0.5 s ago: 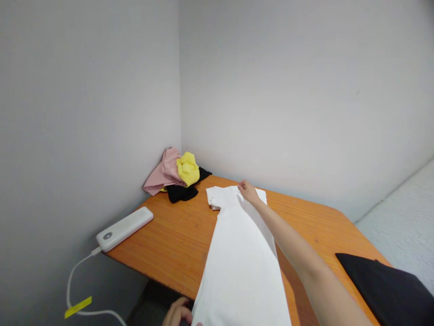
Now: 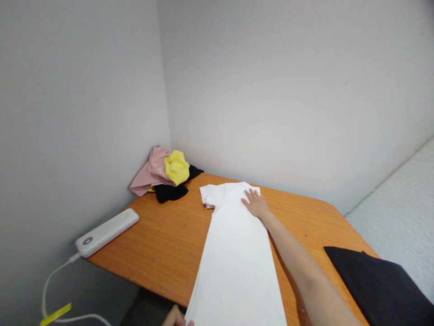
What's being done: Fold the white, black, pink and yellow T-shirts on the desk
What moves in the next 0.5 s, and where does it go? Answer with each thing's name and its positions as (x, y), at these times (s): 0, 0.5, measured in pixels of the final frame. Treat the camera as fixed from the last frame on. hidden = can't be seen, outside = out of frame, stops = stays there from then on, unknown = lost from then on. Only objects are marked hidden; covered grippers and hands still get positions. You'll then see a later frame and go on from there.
white T-shirt: (235, 249) (226, 248)

